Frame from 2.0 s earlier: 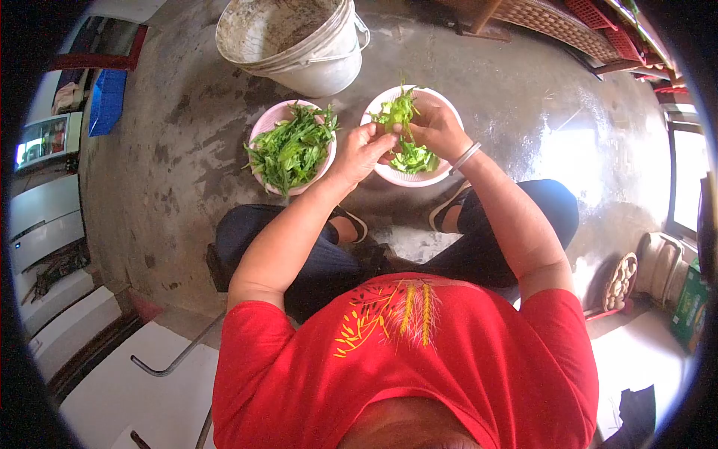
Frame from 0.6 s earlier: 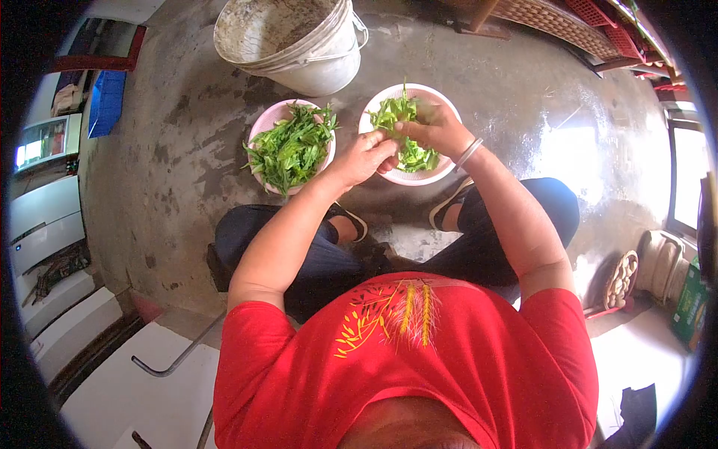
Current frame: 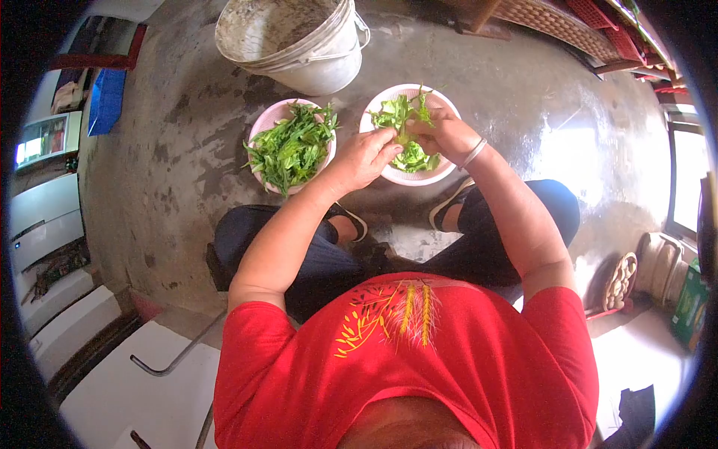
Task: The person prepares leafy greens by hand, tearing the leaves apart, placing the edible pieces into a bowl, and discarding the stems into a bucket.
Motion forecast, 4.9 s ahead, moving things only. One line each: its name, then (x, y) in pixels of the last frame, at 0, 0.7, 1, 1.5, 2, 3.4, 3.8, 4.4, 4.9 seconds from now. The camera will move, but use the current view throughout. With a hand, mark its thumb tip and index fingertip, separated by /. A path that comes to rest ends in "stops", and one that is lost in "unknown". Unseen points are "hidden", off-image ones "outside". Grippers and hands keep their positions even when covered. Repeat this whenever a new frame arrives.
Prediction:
leafy green stalk: (399, 117) (400, 118) (388, 120) (334, 95) (257, 14) hidden hidden hidden hidden
leafy green stalk: hidden hidden hidden hidden hidden (281, 146) (338, 105) (380, 83) (396, 91)
left hand: (400, 149)/(390, 147) (396, 142)/(392, 133) (383, 127)/(382, 118) (336, 101)/(339, 99) (243, 19)/(250, 19) (267, 166)/(264, 166) (339, 145)/(336, 132) (378, 114)/(383, 107) (392, 126)/(392, 115)
right hand: (409, 121)/(413, 135) (410, 121)/(411, 130) (416, 106)/(412, 118) (434, 114)/(437, 98) (417, 115)/(416, 94) (378, 151)/(371, 135) (367, 142)/(364, 140) (394, 122)/(389, 120) (395, 132)/(393, 123)

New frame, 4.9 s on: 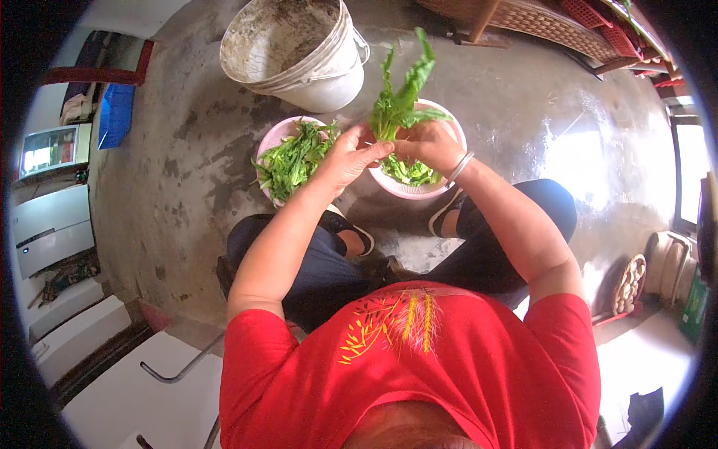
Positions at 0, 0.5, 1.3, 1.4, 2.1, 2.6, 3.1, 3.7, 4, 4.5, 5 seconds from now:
leafy green stalk: (393, 109) (375, 117) (371, 115) (380, 116) (380, 120) (363, 116) (364, 114) (389, 119) (387, 117) (382, 125) (351, 118)
left hand: (390, 144)/(390, 133) (376, 134)/(381, 133) (373, 136)/(378, 129) (377, 139)/(380, 131) (387, 147)/(379, 132) (377, 138)/(377, 130) (369, 138)/(378, 128) (371, 142)/(378, 135) (379, 144)/(382, 135) (379, 147)/(380, 139) (357, 128)/(364, 120)
right hand: (394, 148)/(392, 139) (399, 141)/(393, 130) (400, 138)/(404, 139) (392, 132)/(394, 136) (395, 138)/(390, 141) (402, 132)/(391, 138) (421, 113)/(412, 119) (398, 135)/(388, 135) (396, 138)/(389, 137) (397, 139)/(390, 140) (414, 117)/(403, 114)

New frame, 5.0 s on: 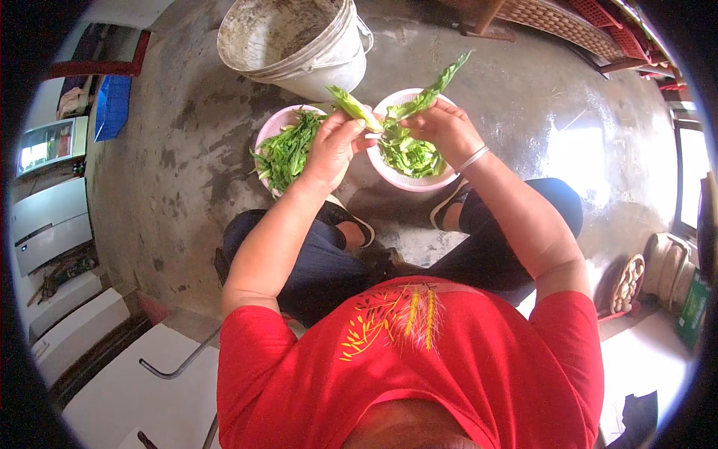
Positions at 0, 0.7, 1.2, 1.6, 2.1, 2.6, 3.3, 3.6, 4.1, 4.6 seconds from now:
leafy green stalk: (356, 109) (374, 113) (390, 122) (377, 119) (364, 115) (341, 94) hidden hidden hidden hidden
leafy green stalk: hidden hidden hidden hidden hidden hidden hidden (304, 132) (311, 135) (400, 104)
left hand: (362, 119)/(369, 111) (381, 138)/(379, 126) (393, 149)/(389, 133) (383, 135)/(382, 125) (374, 128)/(376, 120) (344, 105)/(349, 98) (296, 153)/(298, 152) (309, 152)/(309, 142) (304, 157)/(306, 156) (398, 149)/(399, 140)
right hand: (422, 109)/(410, 106) (411, 119)/(408, 114) (404, 130)/(401, 128) (412, 119)/(404, 122) (427, 102)/(421, 106) (428, 126)/(423, 110) (406, 150)/(399, 138) (398, 153)/(391, 141) (393, 162)/(387, 149) (408, 136)/(406, 128)

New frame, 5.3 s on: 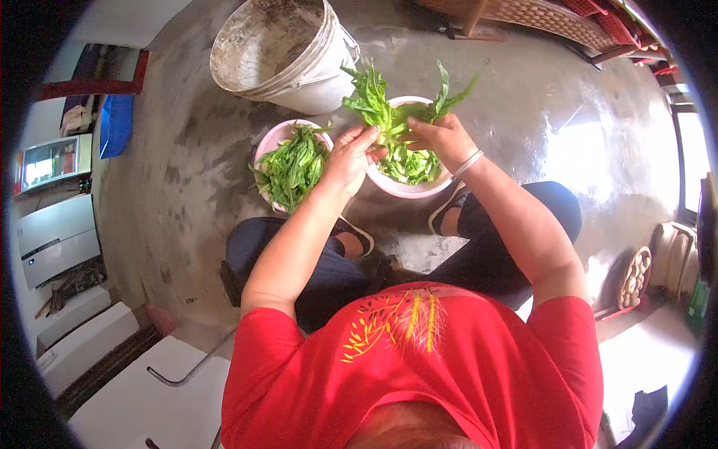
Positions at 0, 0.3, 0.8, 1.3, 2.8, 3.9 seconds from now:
leafy green stalk: (374, 103) (350, 107) (340, 105) (375, 122) (376, 121) (383, 129)
torn long green leaves: (435, 104) (434, 105) (405, 132) hidden hidden hidden
left hand: (371, 129)/(379, 122) (357, 123)/(366, 112) (347, 125)/(355, 113) (369, 141)/(379, 137) (383, 147)/(382, 140) (380, 154)/(392, 160)
right hand: (411, 121)/(403, 116) (415, 114)/(408, 111) (426, 140)/(428, 122) (386, 133)/(383, 133) (389, 139)/(386, 137) (391, 144)/(389, 144)

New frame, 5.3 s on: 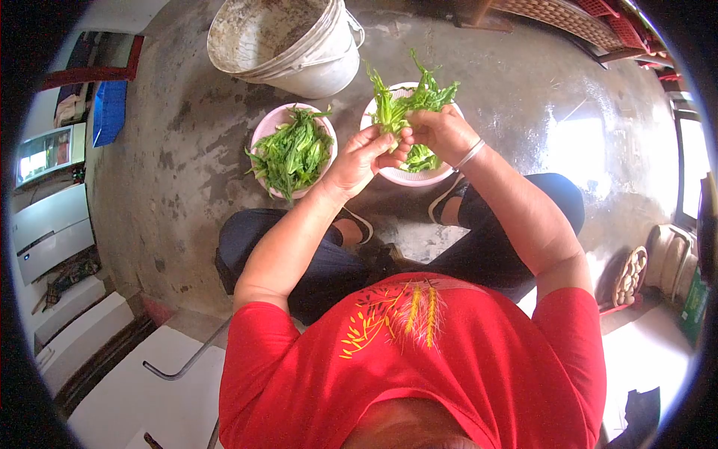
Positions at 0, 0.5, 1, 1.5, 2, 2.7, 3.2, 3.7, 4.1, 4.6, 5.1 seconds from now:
leafy green stalk: (389, 113) (388, 119) (381, 113) (387, 129) (251, 28) hidden hidden hidden hidden hidden hidden
green leaf piece: hidden hidden hidden hidden hidden hidden (395, 110) (397, 108) (382, 105) (268, 48) hidden
handful of torn green leaves: (430, 95) (425, 98) (433, 99) (424, 107) (417, 120) hidden hidden hidden hidden hidden hidden
left hand: (389, 135)/(403, 131) (385, 133)/(397, 137) (375, 126)/(386, 134) (387, 145)/(389, 154) (255, 21)/(243, 19) (422, 144)/(416, 125) (405, 121)/(399, 117) (402, 127)/(395, 123) (390, 121)/(388, 113) (287, 65)/(278, 55) (283, 152)/(285, 158)
right hand: (413, 114)/(405, 117) (400, 121)/(397, 117) (406, 115)/(402, 111) (399, 122)/(395, 119) (435, 138)/(445, 127) (415, 160)/(412, 142) (412, 165)/(409, 145) (411, 166)/(406, 149) (407, 123)/(407, 118) (365, 145)/(362, 142) (371, 145)/(368, 142)

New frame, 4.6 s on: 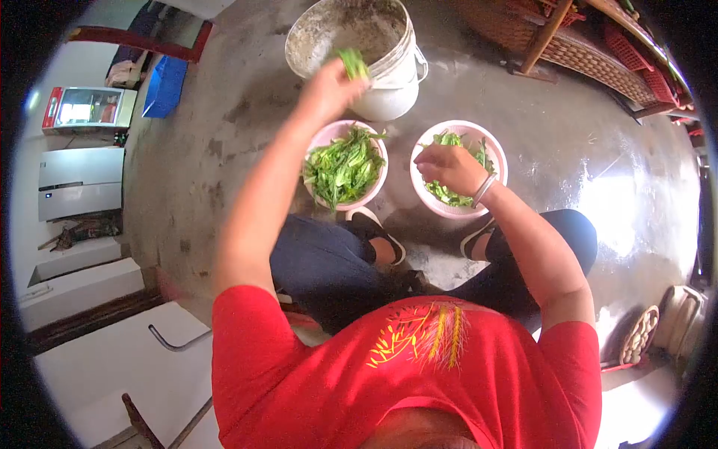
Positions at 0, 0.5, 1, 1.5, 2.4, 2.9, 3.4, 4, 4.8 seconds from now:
leafy green stalk: hidden hidden (339, 162) (349, 147) (424, 123) (442, 137) (450, 141) stops
left hand: (369, 84)/(360, 72) (337, 164)/(337, 169) (340, 175)/(335, 171) (339, 157)/(339, 151) (425, 139)/(428, 130) (442, 155)/(439, 148) (446, 162)/(439, 154) (440, 157)/(428, 150) (434, 156)/(435, 147)
right hand: (424, 168)/(420, 165) (428, 169)/(425, 167) (426, 176)/(423, 173) (421, 193)/(419, 185) (478, 156)/(477, 153) (447, 164)/(448, 146) (452, 161)/(449, 149) (456, 151)/(448, 151) (463, 145)/(454, 137)

